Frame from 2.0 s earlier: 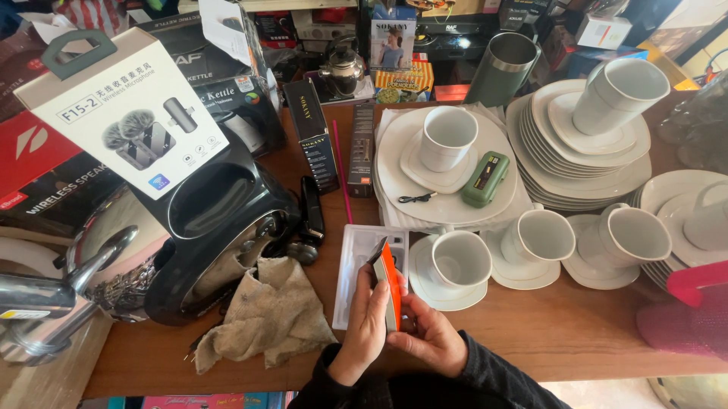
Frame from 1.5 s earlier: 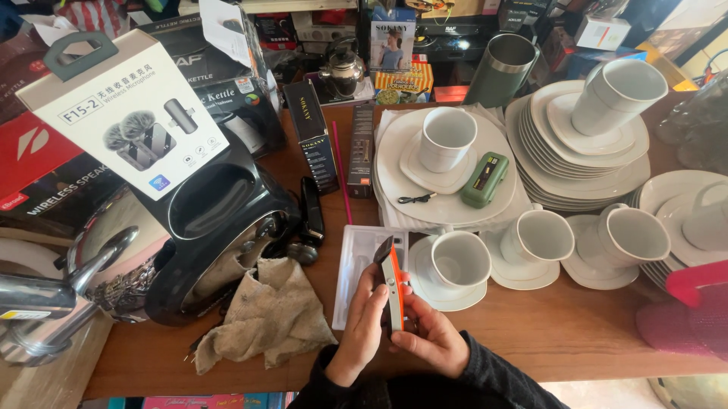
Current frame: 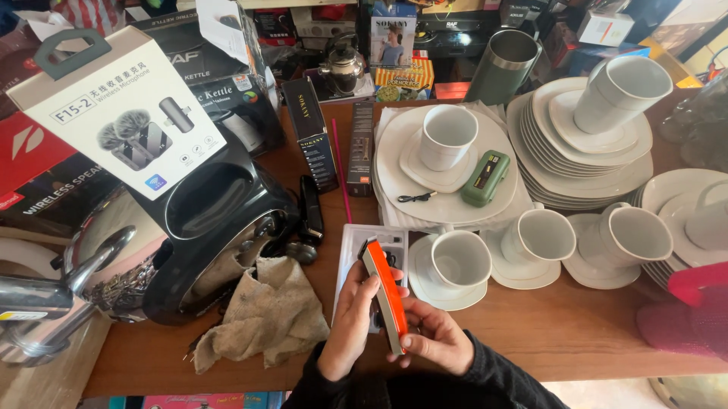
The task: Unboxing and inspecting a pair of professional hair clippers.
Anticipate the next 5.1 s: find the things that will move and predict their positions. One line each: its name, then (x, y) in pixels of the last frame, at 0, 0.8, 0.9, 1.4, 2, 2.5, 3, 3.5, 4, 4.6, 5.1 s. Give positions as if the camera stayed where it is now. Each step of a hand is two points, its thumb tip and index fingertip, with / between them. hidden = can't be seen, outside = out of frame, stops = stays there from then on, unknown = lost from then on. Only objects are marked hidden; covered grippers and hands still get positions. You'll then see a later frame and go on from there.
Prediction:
orange and black hair clipper: (386, 295) (381, 291) (382, 288) (379, 288) (372, 312) (379, 320) (323, 299) (342, 288) (356, 287) (358, 286) (350, 286)
bundled black power cord: (390, 261) (390, 261) (390, 261) (390, 261) (390, 261) (390, 261) (390, 261) (381, 269) (379, 277) (380, 281) (373, 287)
left hand: (374, 274)/(387, 262) (352, 262)/(376, 257) (354, 260)/(380, 257) (355, 265)/(384, 263) (338, 297)/(377, 282) (380, 336)/(376, 294) (343, 313)/(332, 312) (362, 303)/(359, 292) (371, 306)/(367, 290) (370, 307)/(368, 294) (377, 303)/(356, 305)
right hand: (403, 342)/(385, 303) (406, 354)/(396, 289) (405, 343)/(401, 281) (403, 323)/(397, 276) (380, 351)/(380, 311) (380, 349)/(380, 309) (405, 303)/(382, 278) (394, 283)/(390, 278) (401, 292)/(395, 275) (387, 301)/(379, 288) (399, 291)/(398, 290)

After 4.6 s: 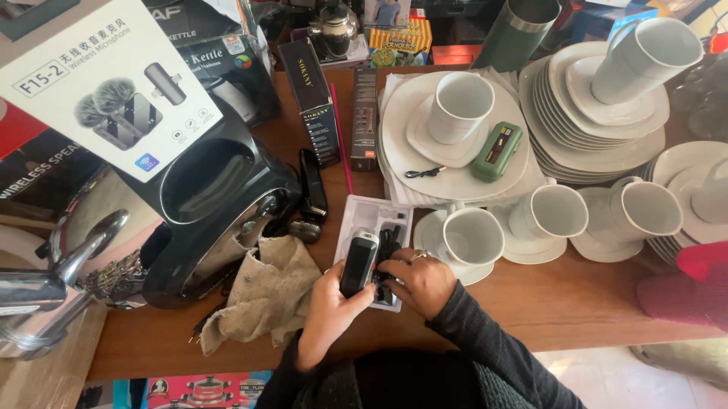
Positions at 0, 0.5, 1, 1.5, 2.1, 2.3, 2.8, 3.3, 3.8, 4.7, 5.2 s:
orange and black hair clipper: (358, 266) (351, 266) (334, 266) (362, 286) (357, 276) (355, 277) (355, 279) (355, 280) (355, 282) (350, 276) (360, 275)
bundled black power cord: (386, 264) (382, 272) (371, 270) (398, 288) (394, 288) (399, 279) (402, 287) (408, 288) (409, 290) (411, 285) (406, 285)
left hand: (371, 286)/(369, 273) (379, 283)/(357, 285) (366, 278)/(372, 262) (384, 294)/(383, 280) (373, 286)/(371, 268) (375, 286)/(358, 267) (361, 286)/(354, 257) (340, 294)/(353, 258) (334, 272)/(354, 260) (358, 285)/(346, 263) (392, 289)/(382, 284)
right hand: (388, 280)/(380, 267) (402, 270)/(402, 270) (398, 292)/(393, 275) (404, 287)/(394, 268) (399, 292)/(396, 279) (416, 281)/(415, 270) (406, 285)/(406, 267) (408, 290)/(413, 273) (410, 290)/(413, 275) (409, 284)/(416, 270) (394, 295)/(400, 282)

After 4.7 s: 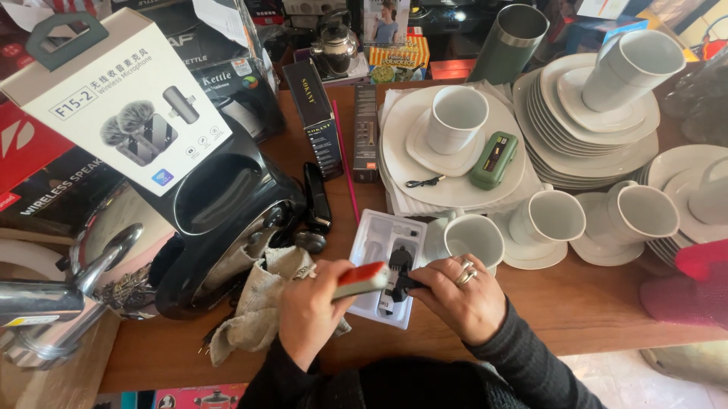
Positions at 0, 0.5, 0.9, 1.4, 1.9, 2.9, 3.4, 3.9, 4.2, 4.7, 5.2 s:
orange and black hair clipper: (353, 281) (361, 279) (368, 291) (359, 295) (360, 297) (364, 311) (373, 336) (380, 358) (380, 358) (381, 355) (383, 344)
bundled black power cord: (406, 282) (401, 283) (426, 321) (410, 321) (428, 306) (442, 336) (427, 342) (430, 363) (429, 362) (430, 360) (439, 353)
left hand: (360, 290)/(348, 268) (393, 292)/(384, 288) (396, 306)/(386, 284) (388, 297)/(373, 288) (367, 304)/(363, 282) (350, 323)/(356, 300) (380, 347)/(367, 330) (390, 372)/(372, 353) (391, 367)/(372, 352) (384, 353)/(372, 349) (409, 370)/(395, 323)
right hand: (410, 287)/(416, 273) (395, 297)/(400, 285) (409, 298)/(391, 290) (412, 297)/(395, 291) (431, 288)/(417, 273) (440, 311)/(425, 310) (426, 350)/(435, 336) (433, 366)/(441, 355) (432, 364)/(438, 354) (433, 364)/(439, 352) (441, 356)/(443, 340)

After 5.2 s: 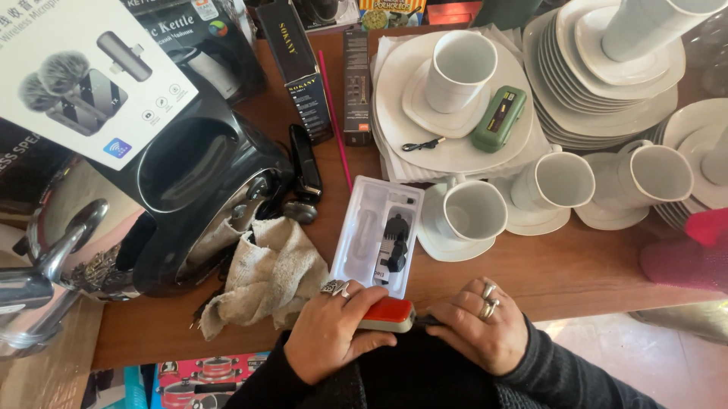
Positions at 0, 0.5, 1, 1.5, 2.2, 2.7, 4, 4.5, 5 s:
orange and black hair clipper: (370, 312) (366, 308) (361, 314) (352, 318) (350, 318) (347, 301) (334, 291) (331, 278) (329, 266)
bundled black power cord: (428, 323) (473, 361) (474, 361) (466, 367) (463, 366) (457, 350) hidden hidden hidden
left hand: (397, 338)/(383, 291) (389, 322)/(370, 290) (356, 294)/(370, 290) (385, 315)/(381, 297) (387, 308)/(378, 295) (368, 288)/(378, 280) (366, 276)/(370, 277) unknown
right hand: (429, 326)/(432, 310) (432, 320)/(436, 325) (426, 319)/(437, 329) (424, 325)/(420, 331) (420, 320)/(421, 327) (412, 308)/(416, 312) (444, 322)/(421, 310) (412, 311)/(428, 319) (422, 298)/(435, 310)

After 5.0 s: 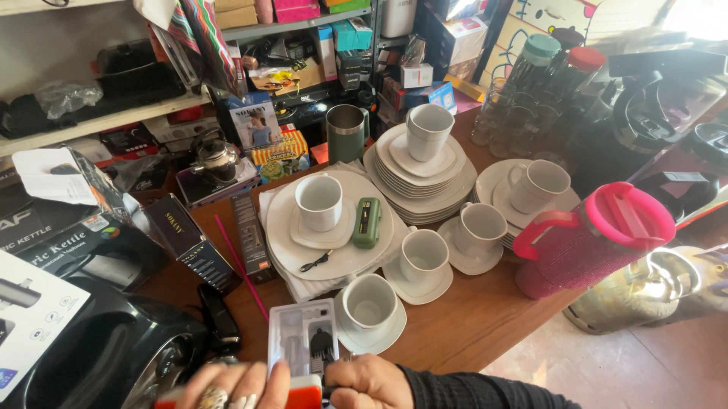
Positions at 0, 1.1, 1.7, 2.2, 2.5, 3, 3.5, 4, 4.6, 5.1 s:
orange and black hair clipper: (245, 399) (208, 348) (263, 361) (262, 367) (261, 368) (235, 365) (214, 401) (210, 404) (207, 407) outside
bundled black power cord: hidden (321, 369) (334, 348) (332, 368) (334, 372) (329, 376) (329, 364) (326, 366) (328, 370) (321, 375)
left hand: (280, 379)/(283, 361) (242, 352)/(245, 333) (292, 359)/(316, 346) (329, 364)/(341, 352) (331, 367)/(343, 356) (333, 379)/(335, 376) (331, 378)/(325, 353) (328, 382)/(320, 350) (327, 385)/(322, 358) (320, 385)/(315, 358)
right hand: (329, 391)/(351, 398) (343, 392)/(326, 353) (349, 370)/(345, 343) (351, 358)/(335, 356) (348, 366)/(339, 357) (348, 354)/(338, 352) (342, 368)/(340, 357) (338, 370)/(341, 363) (341, 372)/(340, 360) (351, 346)/(352, 364)

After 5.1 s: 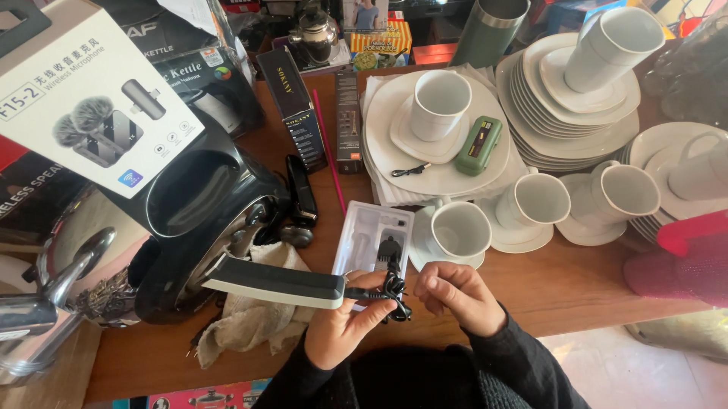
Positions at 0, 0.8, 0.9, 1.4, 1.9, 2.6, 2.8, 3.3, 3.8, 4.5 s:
orange and black hair clipper: (276, 283) (284, 290) (286, 280) (288, 270) (288, 283) (284, 280) (277, 285) (284, 287) (293, 272) (291, 272)
left hand: (391, 304)/(392, 276) (398, 310)/(400, 282) (400, 311)/(399, 284) (394, 314)/(397, 285) (398, 313)/(405, 285) (393, 309)/(390, 281) (389, 307)/(387, 280) (395, 309)/(398, 290) stops
right hand: (429, 279)/(422, 295) (413, 303)/(417, 297) (411, 303)/(417, 299) (430, 286)/(429, 284) (414, 297)/(414, 296) (422, 308)/(410, 312) (417, 331)/(418, 317) (410, 311)/(413, 302) (414, 306)/(414, 303) (421, 296)/(413, 292)

